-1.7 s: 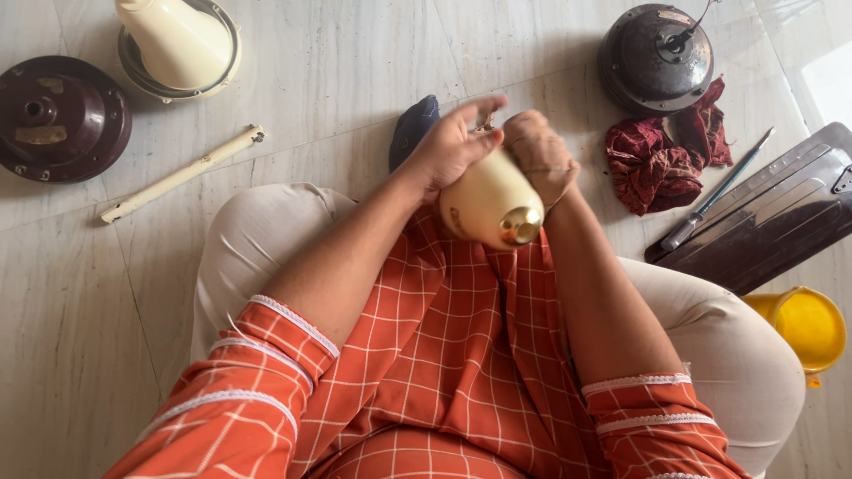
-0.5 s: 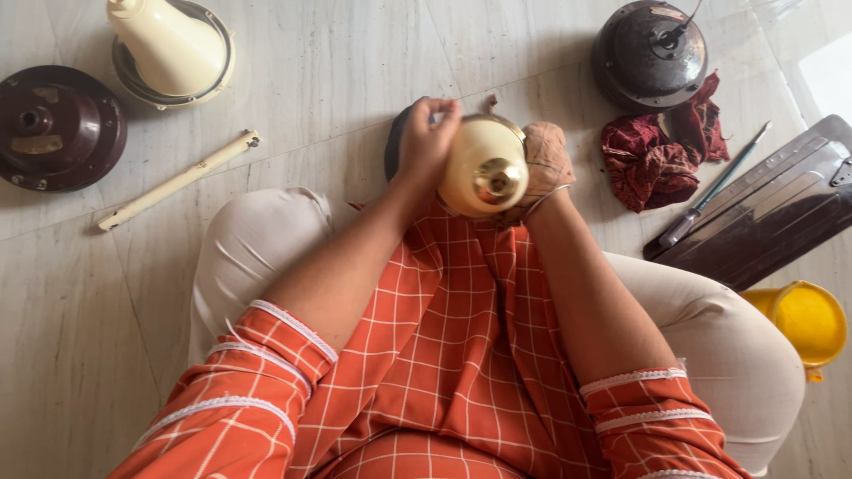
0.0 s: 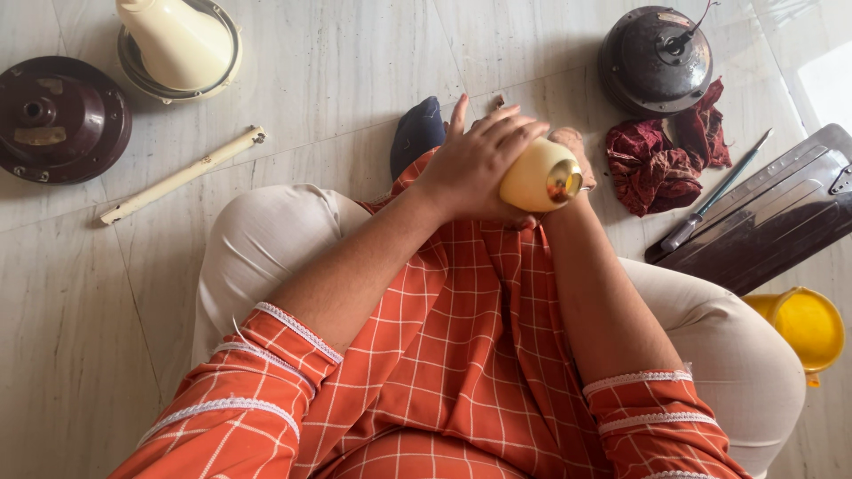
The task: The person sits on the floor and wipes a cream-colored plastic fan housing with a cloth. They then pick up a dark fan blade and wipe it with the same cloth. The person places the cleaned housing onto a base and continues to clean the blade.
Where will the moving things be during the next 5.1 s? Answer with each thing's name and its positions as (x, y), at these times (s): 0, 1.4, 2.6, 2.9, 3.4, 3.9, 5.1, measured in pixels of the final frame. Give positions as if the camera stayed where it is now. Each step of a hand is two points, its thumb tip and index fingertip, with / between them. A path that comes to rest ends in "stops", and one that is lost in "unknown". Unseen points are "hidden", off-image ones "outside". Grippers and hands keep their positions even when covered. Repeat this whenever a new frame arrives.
cream bell-shaped fan canopy with gold trim: (535, 174) (510, 169) (484, 166) (496, 158) (492, 138) (477, 121) (512, 153)
tan checked cloth: (570, 152) (550, 152) (557, 161) (556, 164) (537, 145) (525, 139) (566, 158)
left hand: (538, 225)/(541, 124) (524, 206)/(492, 141) (491, 215)/(487, 141) (506, 196)/(493, 122) (516, 134)/(479, 106) (507, 116)/(473, 103) (514, 122)/(500, 131)
right hand: (519, 117)/(508, 126) (484, 196)/(492, 129) (539, 165)/(558, 139) (520, 161)/(536, 133) (529, 82)/(494, 81) (522, 78)/(496, 82) (543, 109)/(527, 111)

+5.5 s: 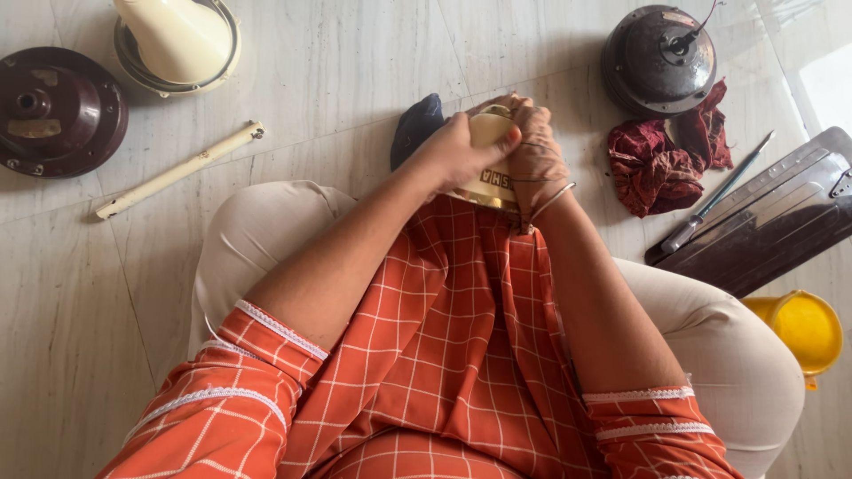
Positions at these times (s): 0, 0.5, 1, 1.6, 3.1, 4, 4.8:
cream bell-shaped fan canopy with gold trim: (490, 160) (509, 177) (507, 168) (510, 177) (353, 69) (186, 27) (233, 73)
tan checked cloth: (532, 153) (543, 140) (553, 141) (549, 142) (478, 168) stops
left hand: (519, 137)/(480, 141) (520, 138)/(519, 141) (530, 168)/(490, 148) (517, 155)/(522, 172) (372, 107)/(336, 25) (224, 46)/(135, 19) (273, 106)/(205, 42)
right hand: (514, 111)/(500, 119) (507, 132)/(517, 99) (538, 105)/(520, 102) (534, 143)/(527, 101) (430, 196)/(431, 156) stops

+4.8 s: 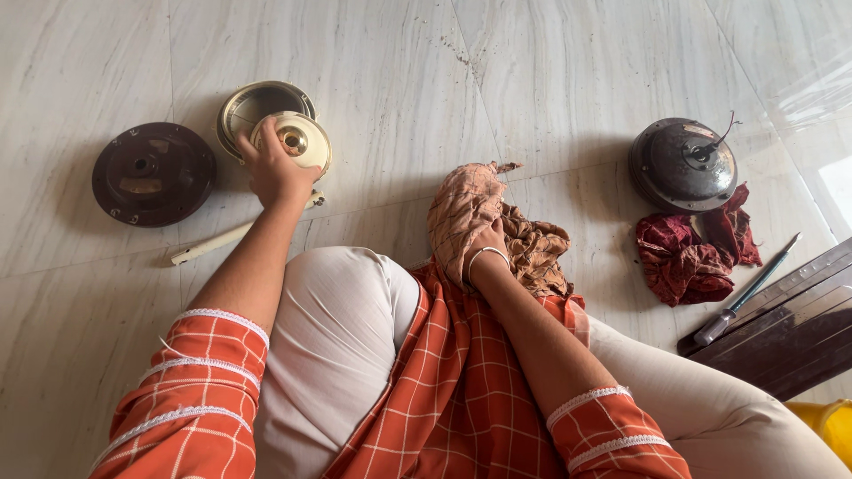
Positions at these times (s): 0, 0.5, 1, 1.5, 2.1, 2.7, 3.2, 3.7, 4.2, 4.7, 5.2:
cream bell-shaped fan canopy with gold trim: (290, 144) (261, 123) (258, 119) (266, 125) (239, 103) (239, 101) (244, 99) (240, 96) (247, 103) stops
tan checked cloth: (487, 226) (485, 229) (483, 229) (483, 226) (480, 226) (479, 226) (478, 223) (480, 220) (480, 222) (526, 238) (522, 228)
left hand: (319, 170)/(272, 120) (288, 137)/(219, 100) (287, 140)/(223, 122) (298, 158)/(238, 138) (251, 140)/(205, 133) (256, 144)/(235, 137) (258, 135)/(214, 128) (251, 138)/(223, 130) (331, 141)/(316, 133) (526, 189)/(517, 192) (527, 196)/(524, 198)
right hand: (449, 249)/(455, 214) (454, 253)/(457, 218) (452, 250)/(457, 216) (453, 250)/(458, 216) (454, 247)/(458, 214) (453, 247)/(457, 214) (450, 245)/(457, 212) (450, 243)/(456, 210) (449, 244)/(456, 211) (528, 197)/(521, 174) (540, 225)/(524, 230)

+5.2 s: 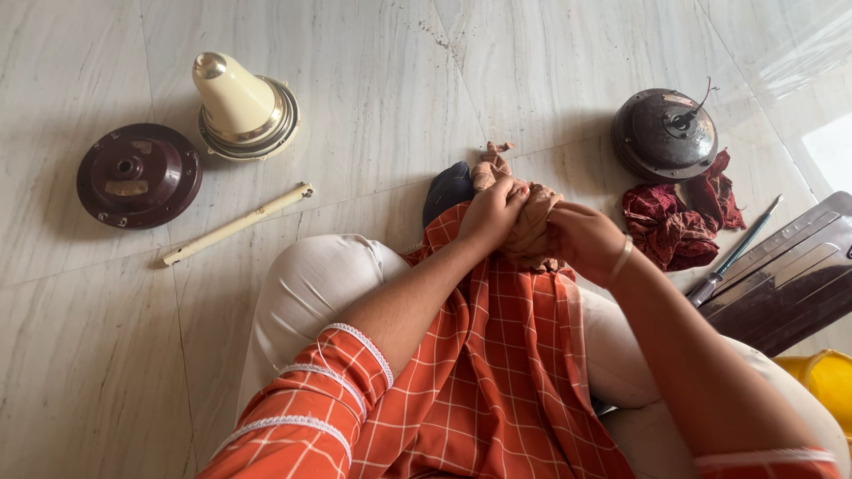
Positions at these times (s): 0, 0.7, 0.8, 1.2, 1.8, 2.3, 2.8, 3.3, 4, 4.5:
tan checked cloth: (530, 224) (648, 278) (640, 285) (619, 281) (647, 300) (641, 313) stops
dark round fan motor with wire: (664, 134) (664, 134) (664, 134) (664, 134) (664, 134) (664, 134) (690, 141) (679, 139) (627, 119) (525, 82)
left hand: (526, 189)/(522, 190) (554, 288)/(559, 270) (549, 285)/(556, 272) (539, 271)/(525, 262) (529, 271)/(518, 261) (533, 254)/(525, 253) (480, 154)/(472, 178) (488, 156)/(478, 181) (488, 155)/(480, 178) (484, 148)/(479, 170)
right hand: (541, 217)/(524, 223) (736, 287)/(732, 275) (734, 292)/(735, 287) (622, 287)/(614, 237) (664, 282)/(673, 276) (715, 176)/(713, 179) (729, 169)/(728, 176) (710, 176)/(721, 168) (653, 158)/(666, 143) (553, 116)/(560, 99)

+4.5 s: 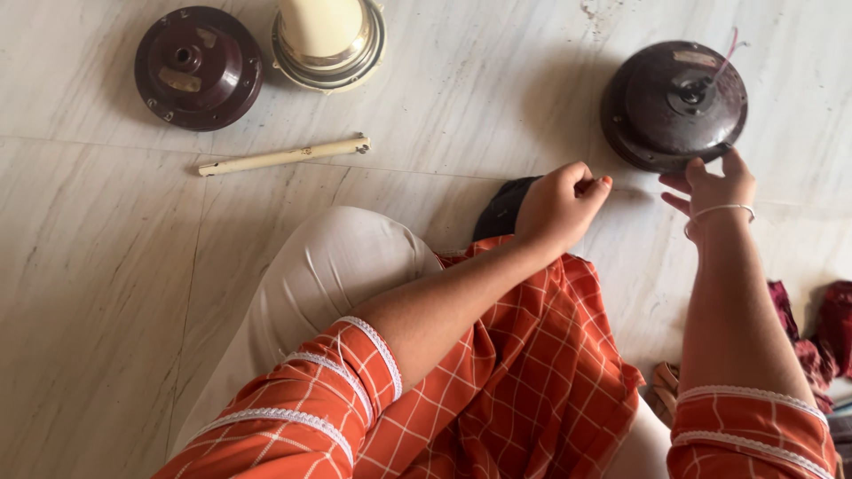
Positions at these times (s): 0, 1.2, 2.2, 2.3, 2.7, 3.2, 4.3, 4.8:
tan checked cloth: (663, 390) (663, 390) (663, 390) (663, 390) (663, 390) (663, 390) (663, 390) (766, 420)
dark red patterned rag: (815, 339) (815, 339) (702, 306) (658, 305) stops
dark round fan motor with wire: (674, 106) (502, 24) stops
left hand: (607, 180)/(589, 201) (628, 162)/(609, 131) (623, 281)/(610, 273) (621, 280)/(609, 272) (617, 279)/(602, 269) (614, 279)/(599, 267) (617, 280)/(600, 271) (619, 285)/(601, 276)
right hand: (693, 161)/(709, 143) (638, 122)/(592, 110) (687, 352)/(686, 332) (660, 363)/(654, 326) outside outside outside (783, 439)/(837, 422)

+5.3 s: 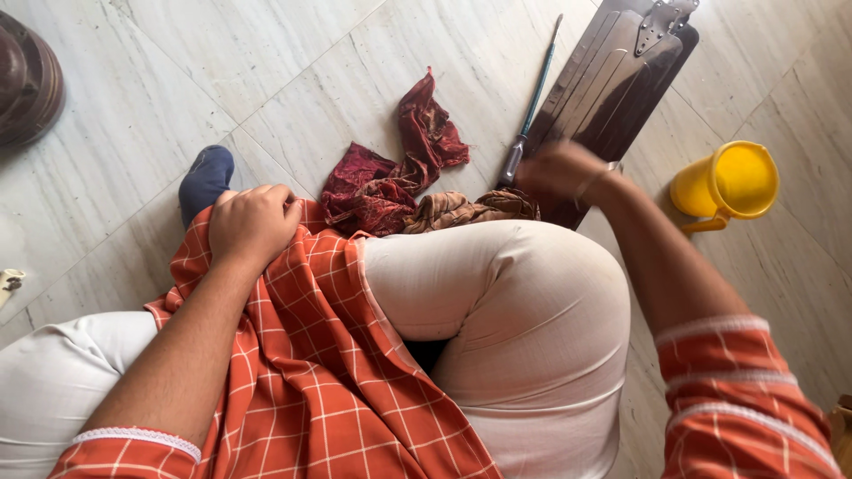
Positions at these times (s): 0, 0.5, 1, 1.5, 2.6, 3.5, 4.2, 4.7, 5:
dark red patterned rag: (389, 176) (389, 176) (389, 176) (389, 176) (389, 176) (389, 176) (388, 181) (408, 124) (490, 95)
long teal screwdriver: (531, 109) (522, 91) (448, 158) (440, 187) hidden hidden hidden hidden hidden
dark brown fan blade: (612, 100) (612, 100) (612, 100) (612, 100) (599, 93) (189, 174) (178, 157) (172, 167) (212, 153)
left hand: (295, 203)/(285, 209) (293, 206)/(282, 211) (285, 200)/(275, 206) (290, 205)/(281, 209) (292, 203)/(286, 208) outside/(51, 143) (6, 225)/(34, 206) (9, 208)/(47, 181) (46, 189)/(82, 154)
right hand: (521, 171)/(535, 187) (500, 159)/(520, 169) (483, 222)/(492, 215) (576, 134)/(588, 133) (598, 108)/(658, 90) (390, 198)/(331, 160) (404, 151)/(435, 140) (467, 78)/(470, 80) (550, 6)/(536, 20)

